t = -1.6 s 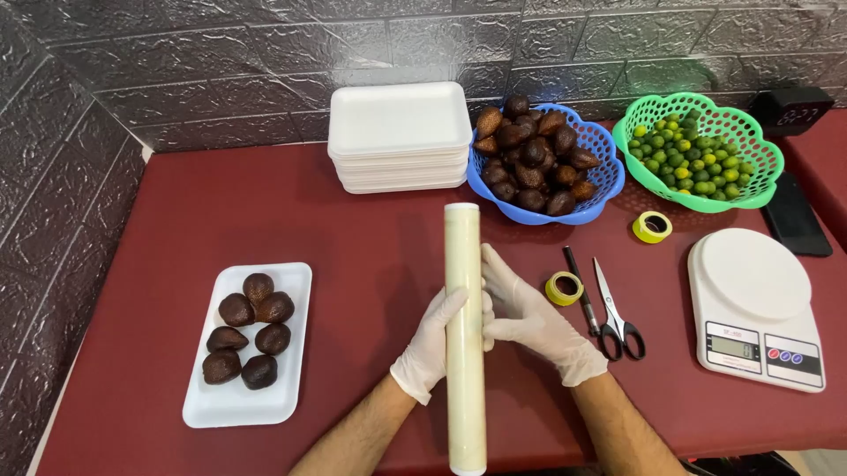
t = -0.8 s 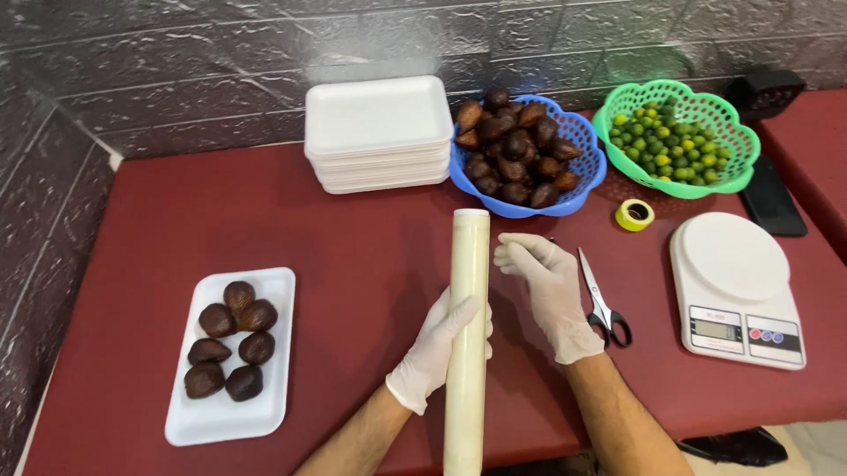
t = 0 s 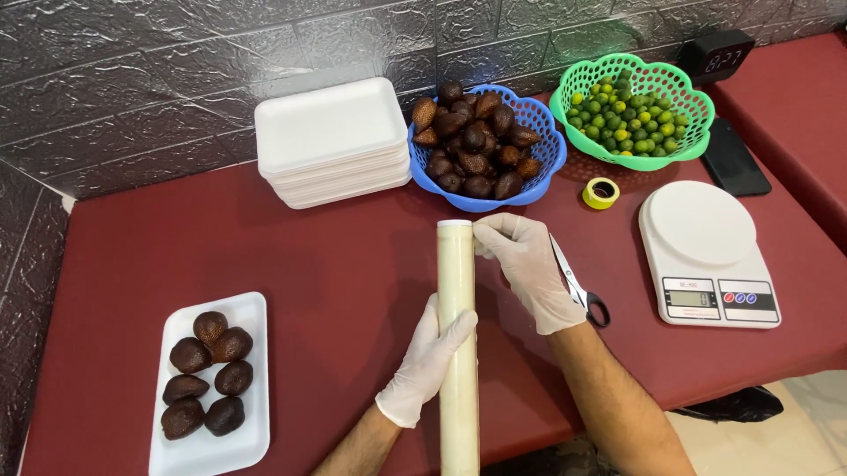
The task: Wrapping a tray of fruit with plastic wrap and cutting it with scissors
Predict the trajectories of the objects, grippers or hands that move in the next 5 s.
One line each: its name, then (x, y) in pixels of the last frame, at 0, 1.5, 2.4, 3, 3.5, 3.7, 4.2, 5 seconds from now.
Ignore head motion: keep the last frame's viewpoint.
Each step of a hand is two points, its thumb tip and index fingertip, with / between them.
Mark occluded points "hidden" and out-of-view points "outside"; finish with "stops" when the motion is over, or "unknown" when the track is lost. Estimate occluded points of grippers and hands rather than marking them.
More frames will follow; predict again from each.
roll of plastic wrap: (458, 354) (443, 352) (435, 351) (422, 344) (409, 342) (412, 342) (407, 334) (407, 333)
left hand: (473, 313)/(468, 307) (447, 299)/(460, 301) (437, 294)/(439, 296) (425, 290)/(427, 287) (407, 287)/(426, 285) (411, 288)/(431, 292) (403, 279)/(408, 283) (402, 280)/(410, 287)
right hand: (478, 230)/(469, 241) (468, 242)/(450, 251) (446, 283)/(451, 293) (448, 280)/(447, 289) (445, 283)/(444, 292) (445, 279)/(443, 289) (430, 305)/(429, 320) (428, 304)/(429, 312)

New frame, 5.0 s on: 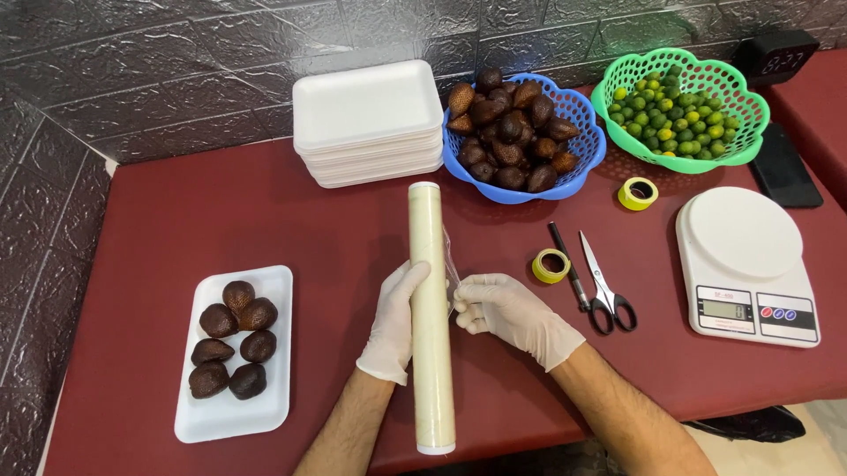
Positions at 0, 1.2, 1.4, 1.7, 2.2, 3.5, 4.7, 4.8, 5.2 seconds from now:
roll of plastic wrap: (430, 317) (430, 311) (424, 311) (421, 305) (425, 304) (404, 297) (388, 292) stops
left hand: (429, 265)/(436, 272) (429, 263)/(430, 262) (429, 254)/(430, 251) (418, 260)/(411, 250) (426, 265)/(407, 253) (401, 252)/(401, 246) (379, 247)/(384, 250) stops
right hand: (453, 291)/(453, 299) (456, 277)/(451, 288) (448, 278)/(444, 309) (441, 318)/(439, 324) (446, 317)/(448, 323) (428, 345)/(435, 348) (420, 332)/(428, 345) (424, 335)/(425, 354) (433, 367)/(432, 368)

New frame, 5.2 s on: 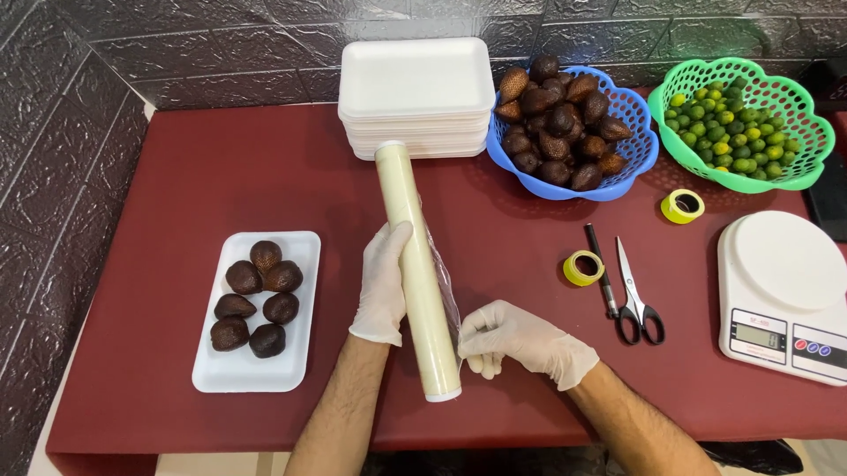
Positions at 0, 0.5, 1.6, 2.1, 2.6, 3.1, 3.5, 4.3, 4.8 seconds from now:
roll of plastic wrap: (417, 270) (408, 274) (467, 317) (457, 316) (453, 314) (447, 317) (452, 317) (455, 319) (442, 308)
left hand: (417, 221)/(418, 225) (404, 219)/(410, 225) (493, 263)/(504, 276) (486, 269)/(489, 259) (476, 271)/(480, 263) (473, 266)/(480, 264) (484, 264)/(486, 267) (480, 269)/(494, 274) (467, 250)/(480, 248)
right hand: (457, 353)/(455, 354) (462, 352)/(458, 352) (512, 233)/(503, 238) (510, 240)/(504, 247) (511, 242)/(503, 248) (512, 234)/(498, 239) (505, 238)/(500, 237) (519, 239)/(504, 239) (510, 245)/(474, 272)

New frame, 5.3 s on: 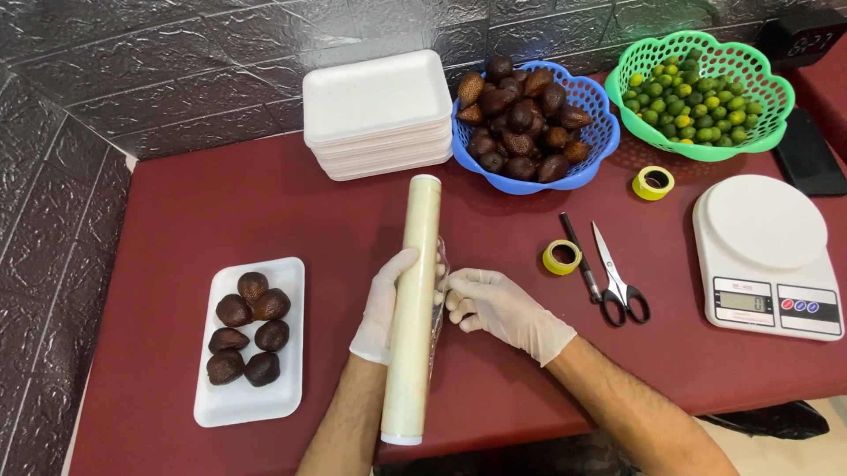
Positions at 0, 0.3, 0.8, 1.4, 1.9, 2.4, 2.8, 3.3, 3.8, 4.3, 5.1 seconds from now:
roll of plastic wrap: (413, 308) (421, 310) (412, 307) (405, 309) (391, 307) (386, 299) (377, 297) (368, 296) (353, 296) (379, 295) (444, 288)
left hand: (422, 257)/(443, 258) (432, 255)/(449, 256) (414, 268)/(423, 270) (423, 263)/(419, 259) (404, 260)/(410, 261) (394, 258)/(398, 255) (383, 251)/(386, 259) (368, 247)/(383, 256) (354, 243)/(370, 237) (387, 251)/(403, 253) (449, 251)/(458, 258)
right hand: (449, 281)/(442, 291) (456, 270)/(448, 284) (455, 278)/(455, 289) (457, 280)/(457, 291) (451, 285)/(450, 295) (441, 297)/(421, 345) (426, 352)/(412, 354) (427, 351)/(431, 359) (427, 345)/(432, 352) (429, 348)/(422, 353) (490, 297)/(477, 293)

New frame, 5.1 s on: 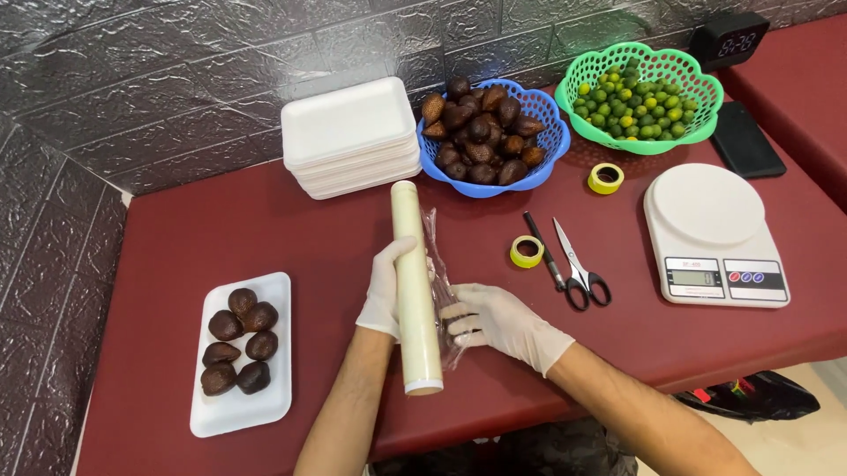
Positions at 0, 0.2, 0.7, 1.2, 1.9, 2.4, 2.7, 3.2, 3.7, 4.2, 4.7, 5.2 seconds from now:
roll of plastic wrap: (414, 287) (420, 286) (424, 286) (422, 295) (412, 289) (388, 263) (384, 263) (387, 264) (416, 277) (426, 279) stops
left hand: (415, 251)/(426, 259) (427, 256)/(432, 262) (429, 249)/(423, 248) (430, 256)/(422, 254) (419, 250)/(416, 254) (390, 212)/(403, 214) (382, 214)/(401, 212) (385, 220)/(405, 224) (420, 238)/(424, 245) (439, 242)/(425, 239) (440, 244)/(420, 235) (440, 246)/(418, 235)
right hand: (457, 292)/(449, 291) (468, 304)/(469, 281) (478, 318)/(483, 278) (470, 273)/(458, 264) (477, 272)/(476, 252) (452, 289)/(406, 307) (457, 302)/(442, 307) (455, 307)/(445, 315) (477, 314)/(477, 309) (478, 328)/(474, 321) (457, 260)/(447, 236) (461, 264)/(450, 240)

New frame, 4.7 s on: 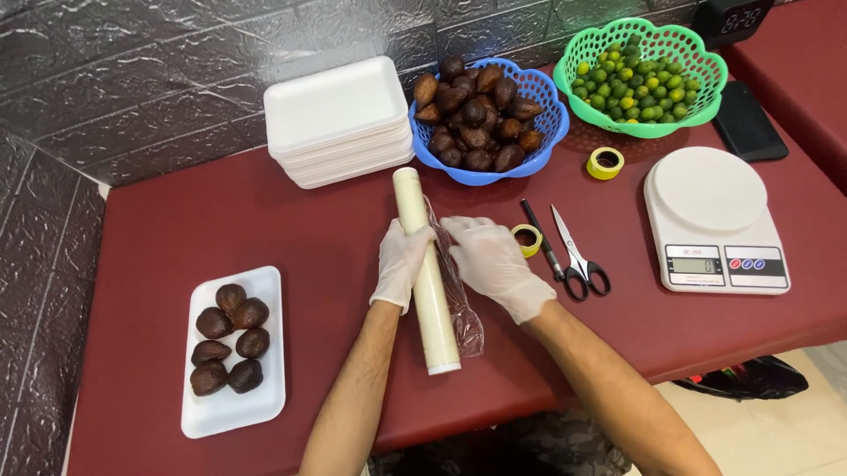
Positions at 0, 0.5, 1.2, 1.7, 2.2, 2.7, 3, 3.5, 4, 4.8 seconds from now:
roll of plastic wrap: (425, 270) (426, 271) (427, 272) (422, 276) (419, 277) (413, 279) (408, 279) (403, 277) (396, 280) (397, 281)
left hand: (436, 233)/(415, 224) (436, 235)/(413, 224) (434, 237)/(394, 216) (426, 245)/(392, 216) (425, 243)/(402, 210) (426, 255)/(398, 213) (421, 256)/(393, 215) (416, 255)/(390, 214) stops
right hand: (454, 250)/(444, 225) (458, 253)/(446, 228) (445, 250)/(443, 220) (444, 260)/(447, 219) (458, 264)/(450, 221) (458, 270)/(444, 232) (459, 270)/(442, 229) (458, 271)/(439, 231) (458, 271)/(437, 230) (415, 215)/(422, 200)

